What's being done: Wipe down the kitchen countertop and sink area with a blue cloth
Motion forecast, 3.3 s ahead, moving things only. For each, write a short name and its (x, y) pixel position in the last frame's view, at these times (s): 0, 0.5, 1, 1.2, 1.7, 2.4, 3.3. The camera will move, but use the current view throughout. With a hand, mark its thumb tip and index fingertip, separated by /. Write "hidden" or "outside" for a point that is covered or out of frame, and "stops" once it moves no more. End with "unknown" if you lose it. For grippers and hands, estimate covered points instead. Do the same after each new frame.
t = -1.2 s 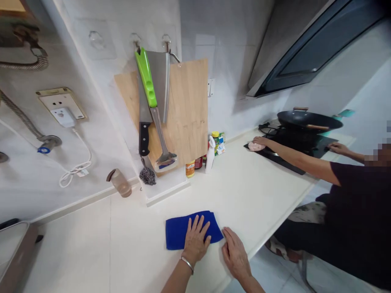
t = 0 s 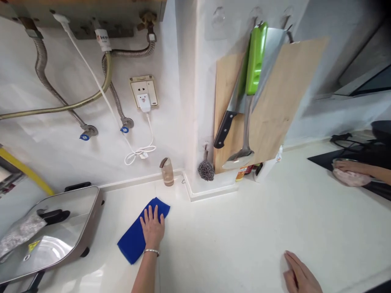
blue cloth: (143, 230) (142, 201) (140, 201) (142, 211) (166, 231) (227, 256) (239, 203)
left hand: (161, 216)/(156, 206) (157, 194)/(153, 186) (156, 193)/(152, 187) (159, 203)/(156, 195) (183, 230)/(182, 217) (247, 264)/(248, 243) (256, 210)/(260, 201)

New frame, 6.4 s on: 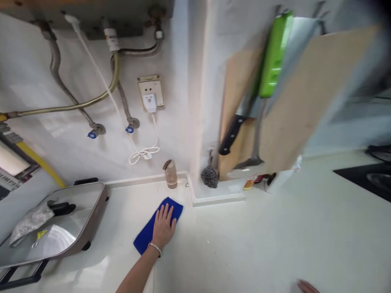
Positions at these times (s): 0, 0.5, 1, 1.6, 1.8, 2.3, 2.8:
blue cloth: (158, 225) (229, 271) (196, 284) (209, 260) (234, 248) (246, 251) (237, 247)
left hand: (174, 218)/(172, 206) (250, 285)/(255, 262) outside/(223, 281) (229, 275)/(236, 254) (254, 267)/(260, 247) (228, 256)/(233, 240) (204, 255)/(207, 239)

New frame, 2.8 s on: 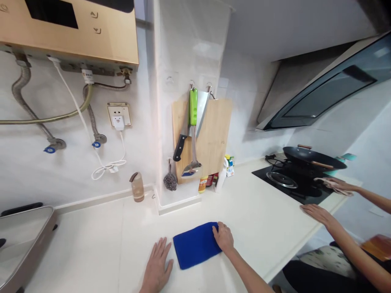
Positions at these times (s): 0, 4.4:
blue cloth: (197, 245) (210, 241)
right hand: (215, 225)/(216, 224) (197, 243)/(194, 225)

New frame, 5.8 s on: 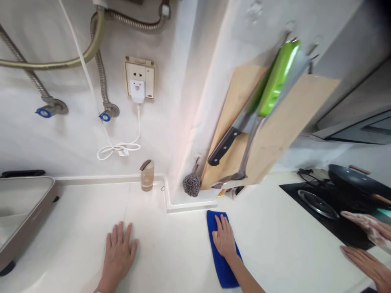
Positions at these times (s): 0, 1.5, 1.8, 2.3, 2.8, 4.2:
blue cloth: (224, 248) (239, 284) (243, 286) (250, 289) (254, 269) (223, 279)
right hand: (217, 232)/(218, 215) (236, 271)/(230, 247) (239, 283)/(232, 260) (246, 284)/(240, 262) (246, 262)/(252, 248) (246, 292)/(247, 287)

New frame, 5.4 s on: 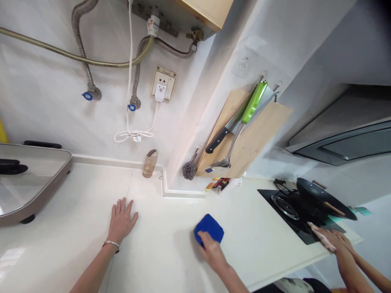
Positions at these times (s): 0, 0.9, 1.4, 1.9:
blue cloth: (209, 231) (203, 240) (199, 236) (197, 237)
left hand: (135, 213)/(131, 201) (137, 212)/(132, 200) (134, 212)/(130, 201) (209, 257)/(212, 239)
right hand: (203, 244)/(198, 233) (197, 239)/(200, 225) (188, 232)/(192, 222) (223, 256)/(222, 245)

